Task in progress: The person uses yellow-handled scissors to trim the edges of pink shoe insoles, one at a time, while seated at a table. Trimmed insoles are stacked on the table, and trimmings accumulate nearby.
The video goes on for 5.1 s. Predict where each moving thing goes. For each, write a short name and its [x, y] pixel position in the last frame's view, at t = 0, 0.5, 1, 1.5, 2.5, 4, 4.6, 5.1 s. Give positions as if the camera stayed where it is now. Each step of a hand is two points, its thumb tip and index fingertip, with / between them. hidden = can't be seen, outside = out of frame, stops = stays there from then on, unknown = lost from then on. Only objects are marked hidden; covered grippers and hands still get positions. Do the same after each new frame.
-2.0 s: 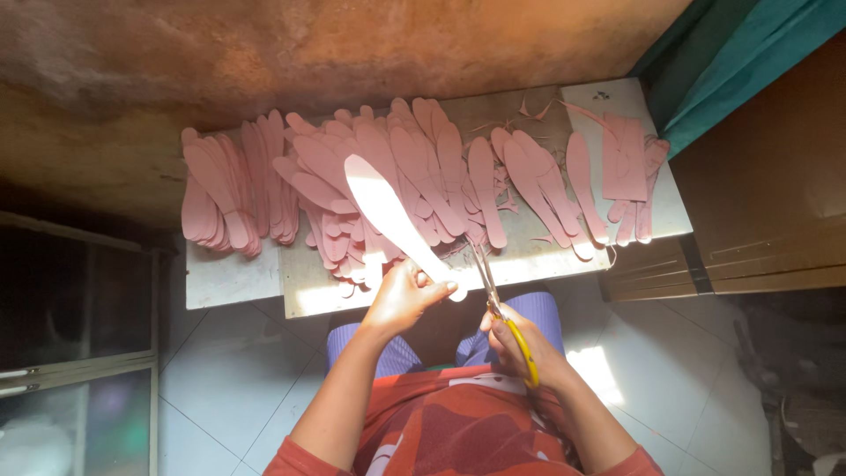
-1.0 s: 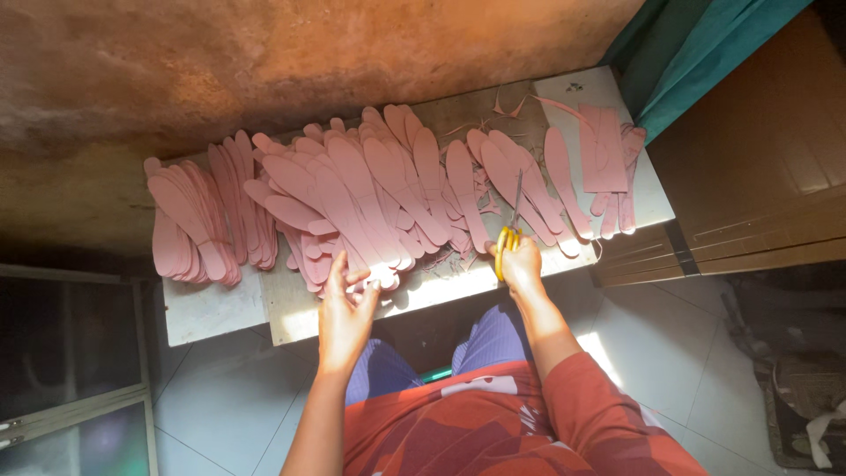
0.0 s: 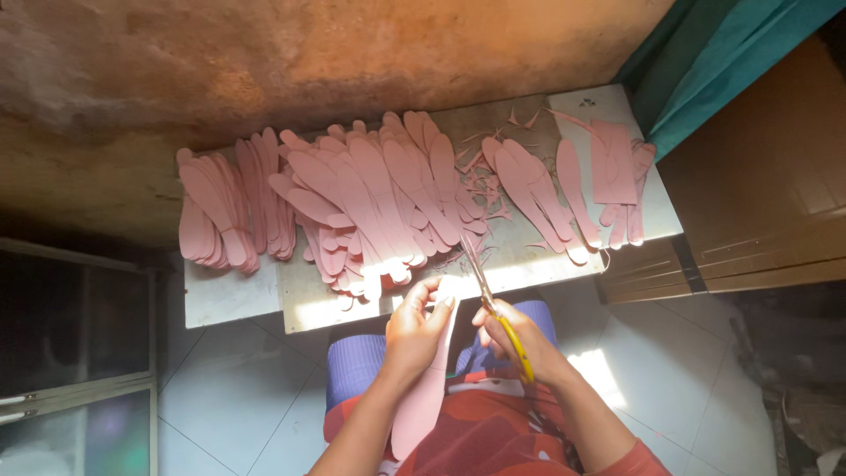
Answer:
yellow-handled scissors: [492, 307] [418, 337] [411, 344] [409, 342] [417, 345] [456, 326] [451, 315] [452, 317]
pink shoe insole: [427, 374] [347, 396] [352, 407] [349, 404] [337, 418] [348, 389] [327, 319] [327, 313]
left hand: [449, 304]/[445, 285] [389, 313]/[392, 295] [388, 317]/[389, 300] [388, 315]/[390, 300] [392, 326]/[395, 306] [397, 303]/[419, 286] [424, 286]/[436, 305] [423, 286]/[437, 303]
right hand: [483, 319]/[478, 325] [407, 350]/[405, 356] [398, 356]/[395, 357] [395, 353]/[394, 350] [404, 357]/[412, 365] [462, 336]/[450, 355] [447, 329]/[425, 313] [451, 334]/[430, 329]

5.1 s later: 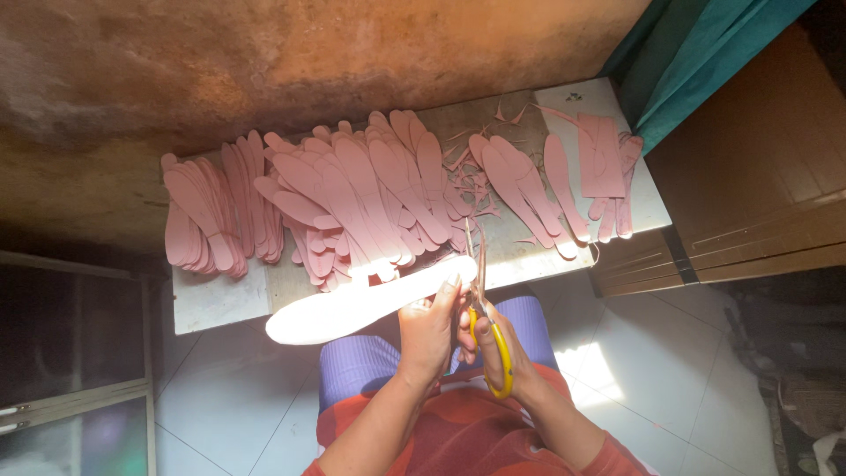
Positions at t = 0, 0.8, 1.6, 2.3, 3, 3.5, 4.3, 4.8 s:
yellow-handled scissors: [481, 307] [474, 315] [473, 315] [470, 320] stops
pink shoe insole: [370, 304] [359, 288] [359, 292] [362, 272] [365, 261] [370, 231] [374, 224] [382, 219]
left hand: [453, 276]/[466, 293] [438, 275]/[450, 278] [449, 284]/[456, 290] [438, 278]/[429, 272] [448, 285]/[441, 276] [439, 283]/[411, 260] [441, 283]/[422, 259] [443, 287]/[424, 254]
right hand: [484, 323]/[458, 319] [474, 326]/[464, 339] [472, 331]/[459, 330] [461, 332]/[459, 339] [476, 335]/[463, 338] [466, 335]/[458, 340] stops

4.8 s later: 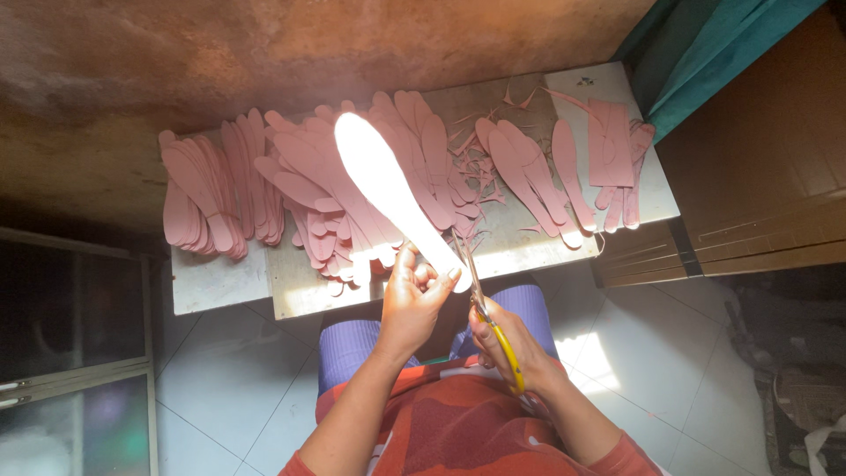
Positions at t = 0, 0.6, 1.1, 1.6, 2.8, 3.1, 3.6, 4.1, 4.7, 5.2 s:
yellow-handled scissors: [484, 311] [486, 297] [486, 296] [520, 249] [479, 305] [480, 306] [483, 294] [536, 272] [470, 308] [474, 307]
pink shoe insole: [395, 201] [407, 197] [419, 206] [477, 284] [454, 345] [455, 346] [460, 345] [412, 214] [411, 231] [419, 236]
left hand: [456, 274]/[438, 239] [445, 269]/[436, 241] [448, 277]/[437, 244] [476, 342]/[477, 327] [441, 274]/[441, 256] [443, 273]/[443, 255] [451, 273]/[452, 256] [345, 244]/[347, 239] [428, 267]/[436, 259] [438, 275]/[443, 268]
right hand: [477, 321]/[475, 330] [477, 308]/[474, 317] [477, 306]/[475, 318] [479, 272]/[495, 260] [468, 312]/[459, 316] [469, 308]/[460, 316] [478, 297]/[462, 307] [533, 263]/[506, 279] [462, 314]/[450, 316] [465, 307]/[453, 317]

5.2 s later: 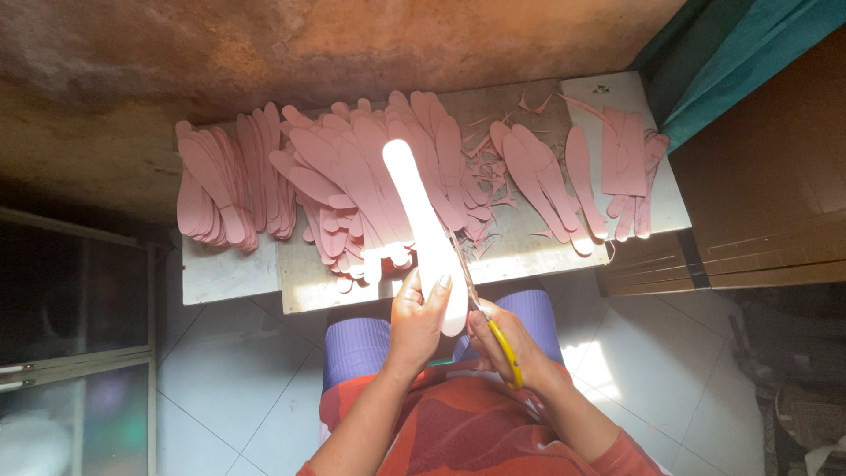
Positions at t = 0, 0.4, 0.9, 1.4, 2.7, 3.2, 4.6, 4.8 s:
yellow-handled scissors: [481, 312] [482, 310] [486, 303] [554, 266] [604, 208] [624, 219] [481, 340] [483, 345]
pink shoe insole: [428, 238] [426, 239] [419, 238] [487, 314] [388, 183] stops
pink shoe insole: [550, 184] [550, 184] [550, 184] [550, 184] [550, 184] [548, 177] [414, 242] [412, 244]
left hand: [446, 278]/[451, 271] [447, 276]/[454, 273] [439, 275]/[445, 267] [457, 351]/[459, 332] [401, 226]/[355, 184] [447, 282]/[443, 250] [436, 272]/[427, 256] [437, 273]/[428, 258]
right hand: [473, 312]/[459, 321] [468, 308]/[468, 331] [475, 310]/[469, 314] [513, 267]/[516, 281] [582, 203]/[609, 199] [593, 201]/[618, 206] [473, 353]/[473, 365] [476, 354]/[472, 365]

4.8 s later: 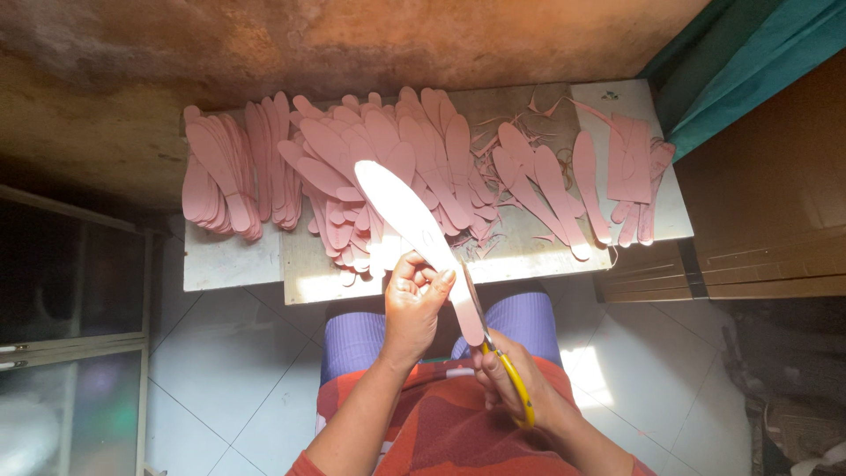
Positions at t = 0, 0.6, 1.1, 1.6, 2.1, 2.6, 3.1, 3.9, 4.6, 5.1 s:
yellow-handled scissors: [492, 346] [495, 330] [528, 291] [562, 237] [525, 254] [486, 304] [481, 311] [479, 316] [480, 319] [479, 306]
pink shoe insole: [422, 245] [424, 246] [413, 225] [419, 299] [435, 339] [417, 338] [433, 296] [431, 297] [431, 298] [424, 296]
left hand: [449, 274]/[440, 260] [452, 274]/[443, 263] [441, 255]/[429, 244] [480, 317]/[476, 314] [458, 289]/[460, 280] [447, 271]/[450, 268] [449, 282]/[447, 281] [445, 286]/[447, 289] [447, 286]/[447, 291] [438, 281]/[437, 288]
right hand: [486, 355]/[479, 366] [490, 329]/[483, 356] [488, 309]/[497, 303] [519, 264]/[541, 252] [527, 251]/[495, 267] [472, 314]/[477, 312] [474, 319]/[468, 332] [474, 324]/[479, 342] [471, 325]/[474, 341] [459, 337]/[486, 312]

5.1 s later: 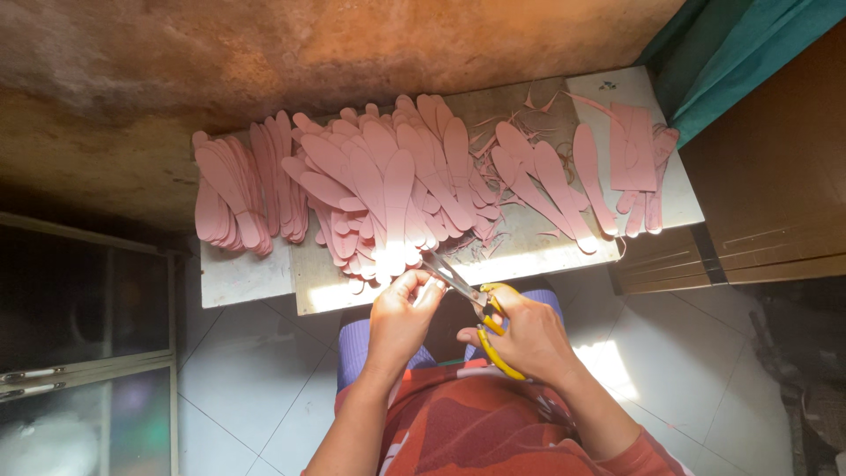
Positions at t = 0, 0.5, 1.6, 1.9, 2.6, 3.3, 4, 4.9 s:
yellow-handled scissors: [481, 305] [489, 311] [494, 315] [493, 316] [490, 318] [494, 318] [495, 307] [520, 291]
pink shoe insole: [430, 299] [448, 292] [457, 294] [458, 295] [456, 295] [457, 294] [432, 323] [449, 261]
left hand: [438, 283]/[438, 290] [455, 284]/[451, 285] [468, 285]/[467, 295] [466, 285]/[465, 295] [464, 285]/[464, 294] [465, 288]/[467, 297] [424, 253]/[418, 228] [443, 274]/[400, 234]
right hand: [462, 337]/[488, 311] [487, 318]/[469, 324] [503, 323]/[492, 346] [495, 326]/[492, 344] [492, 324]/[491, 345] [490, 328]/[501, 346] [484, 311]/[489, 330] [482, 317]/[495, 304]

